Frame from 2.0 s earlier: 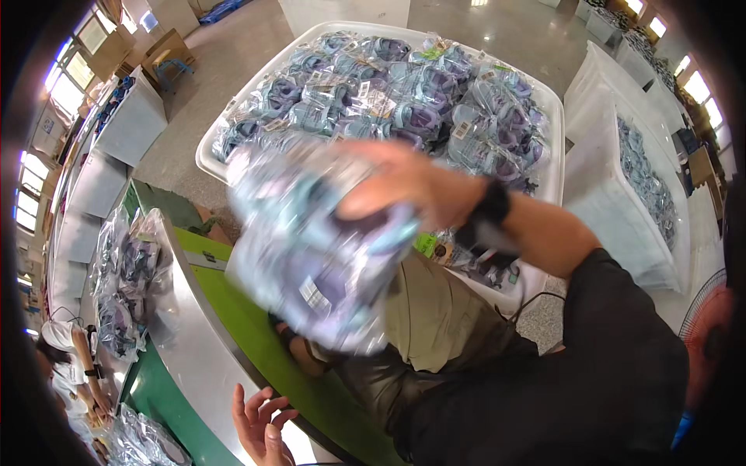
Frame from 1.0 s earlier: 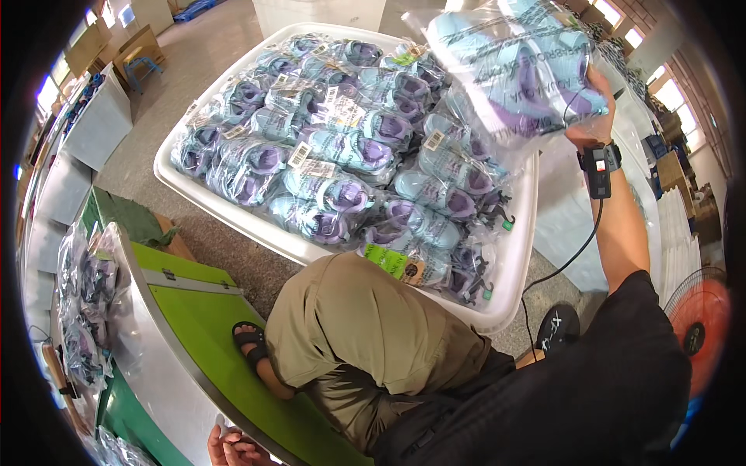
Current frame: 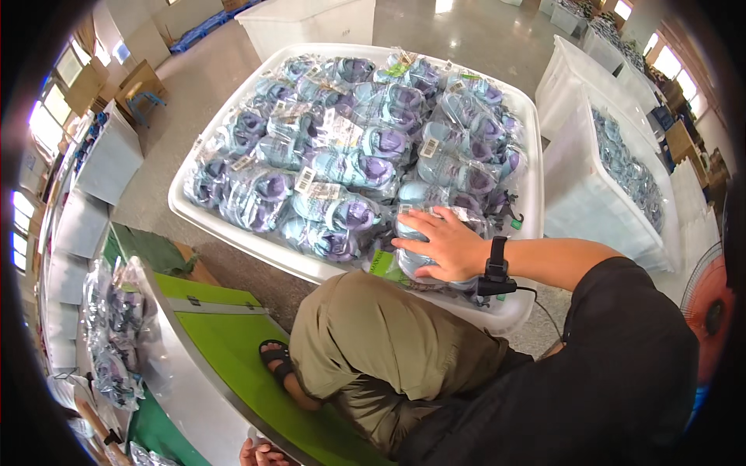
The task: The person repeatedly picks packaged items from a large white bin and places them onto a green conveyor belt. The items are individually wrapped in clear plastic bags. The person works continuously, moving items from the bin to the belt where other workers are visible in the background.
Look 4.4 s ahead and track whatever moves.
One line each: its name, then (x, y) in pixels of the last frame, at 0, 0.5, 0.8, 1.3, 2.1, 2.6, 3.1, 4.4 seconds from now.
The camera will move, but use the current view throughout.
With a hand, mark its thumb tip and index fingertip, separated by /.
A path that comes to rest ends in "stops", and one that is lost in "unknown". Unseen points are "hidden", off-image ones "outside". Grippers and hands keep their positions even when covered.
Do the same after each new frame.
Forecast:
bagged pair of blue and purple shoes: (437, 247) (448, 264) stops
bagged pair of blue and purple shoes: hidden outside outside outside outside outside (361, 431) (510, 96)
left hand: (259, 452)/(249, 441) (272, 457)/(267, 446) outside outside outside outside outside/(291, 427) (256, 428)/(248, 416)
right hand: (422, 273)/(403, 242) (418, 265)/(398, 229) (441, 296)/(403, 265) (374, 307)/(328, 275) (333, 372)/(285, 354) (334, 411)/(285, 403) (311, 393)/(302, 371) (515, 121)/(522, 127)

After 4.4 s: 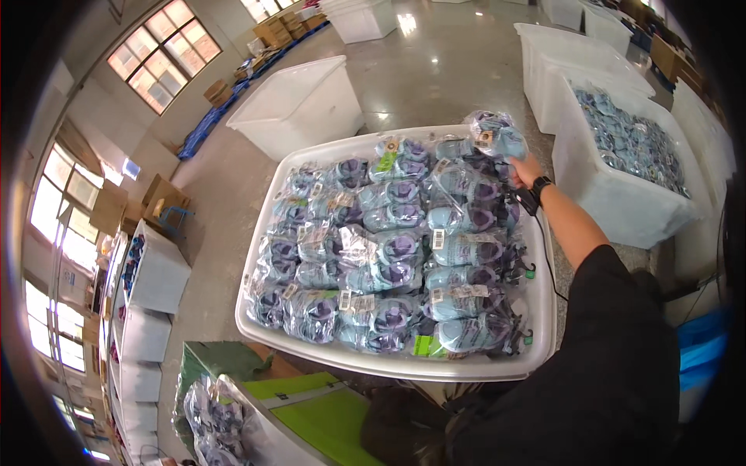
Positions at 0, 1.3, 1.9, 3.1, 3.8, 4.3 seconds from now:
bagged pair of blue and purple shoes: hidden outside outside (393, 183) (445, 134) (437, 137)
right hand: (510, 158)/(518, 158) (368, 360)/(353, 351) (370, 427)/(347, 423) (434, 156)/(430, 165) (456, 147)/(455, 152) (455, 146)/(458, 154)

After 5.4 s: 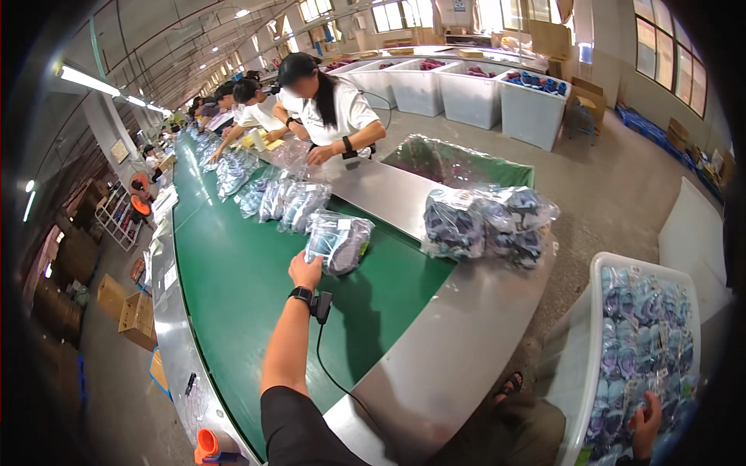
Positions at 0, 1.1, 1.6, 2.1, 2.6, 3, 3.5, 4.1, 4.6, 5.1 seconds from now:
bagged pair of blue and purple shoes: (338, 241) (387, 341) (513, 421) outside (676, 375) hidden (695, 382) hidden hidden hidden
left hand: (320, 256)/(303, 251) (354, 333)/(340, 314) (448, 405)/(456, 352) outside/(519, 420) (413, 374)/(415, 358) (405, 362)/(402, 362) (403, 361)/(395, 368) (416, 370)/(415, 362) (339, 267)/(326, 254) (324, 235)/(302, 234)
right hand: (641, 410)/(648, 394) (610, 442)/(618, 421) (605, 438)/(615, 416) (532, 446)/(525, 436) (685, 378)/(676, 375) unknown

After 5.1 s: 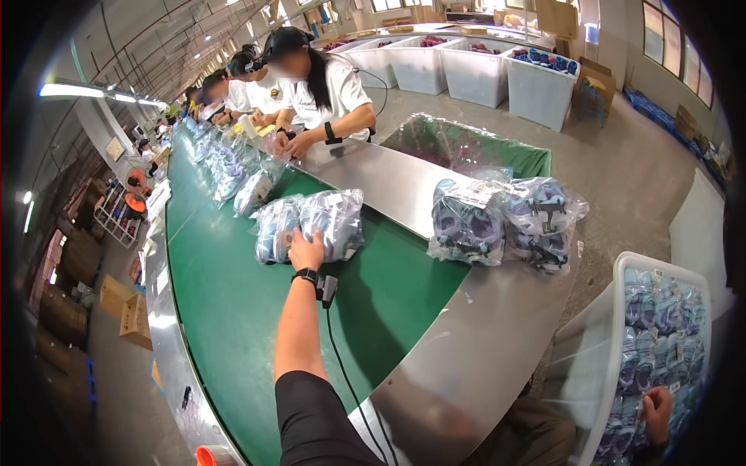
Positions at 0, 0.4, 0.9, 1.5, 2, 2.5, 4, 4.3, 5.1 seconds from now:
bagged pair of blue and purple shoes: (332, 224) (344, 241) (394, 361) (469, 425) outside (705, 332) hidden hidden hidden
left hand: (318, 231)/(294, 229) (344, 273)/(318, 262) (343, 352)/(332, 333) (404, 411)/(418, 369) outside/(514, 419) (406, 390)/(407, 375) (420, 397)/(425, 382) (428, 399)/(433, 385) (435, 391)/(443, 379)
right hand: (648, 399)/(649, 400) (638, 410)/(639, 411) (624, 442)/(623, 439) (615, 456)/(614, 448) (556, 455)/(542, 456) unknown

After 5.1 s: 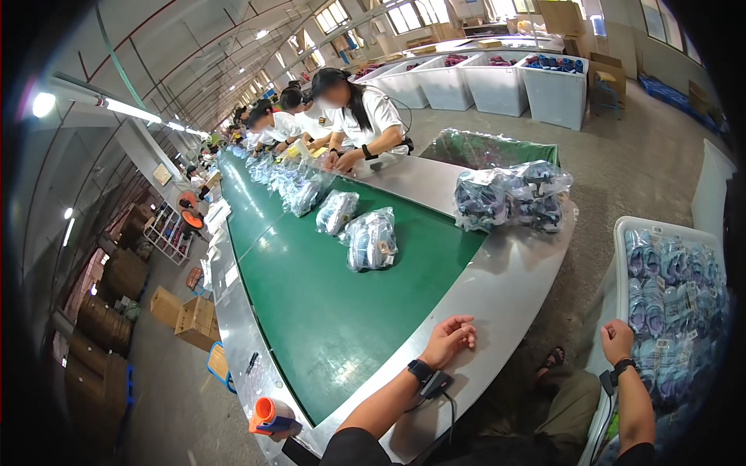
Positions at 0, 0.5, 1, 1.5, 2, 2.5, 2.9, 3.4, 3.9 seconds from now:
left hand: (467, 327)/(473, 319) (467, 327)/(472, 319) (468, 326)/(473, 318) (467, 326)/(473, 319) (467, 326)/(473, 320) (467, 327)/(472, 320) (467, 328)/(472, 321) (466, 328)/(470, 320) (416, 297)/(416, 290)

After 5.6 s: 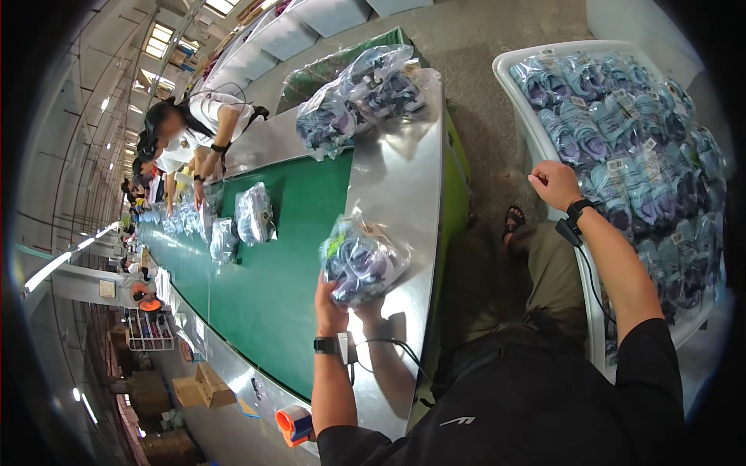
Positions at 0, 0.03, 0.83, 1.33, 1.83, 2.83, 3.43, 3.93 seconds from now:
bagged pair of blue shoes with green tag: (364, 259) (368, 263) (486, 311) (582, 84) (638, 44) (642, 63) stops
bagged pair of blue and purple shoes: (254, 214) (254, 214) (254, 214) (254, 214) (254, 214) (254, 214) (254, 214) (299, 214)
left hand: (334, 283)/(334, 263) (335, 284)/(341, 263) (446, 305)/(449, 249) (390, 255)/(393, 244) (397, 249)/(395, 242) (407, 244)/(409, 232) (308, 235)/(301, 230) (270, 219)/(261, 227)
right hand: (533, 178)/(539, 178) (533, 179)/(539, 178) (481, 258)/(484, 262) (606, 59)/(601, 74) (654, 58)/(649, 63) (546, 169)/(542, 179) (572, 204)/(567, 205) (588, 203)/(584, 205)

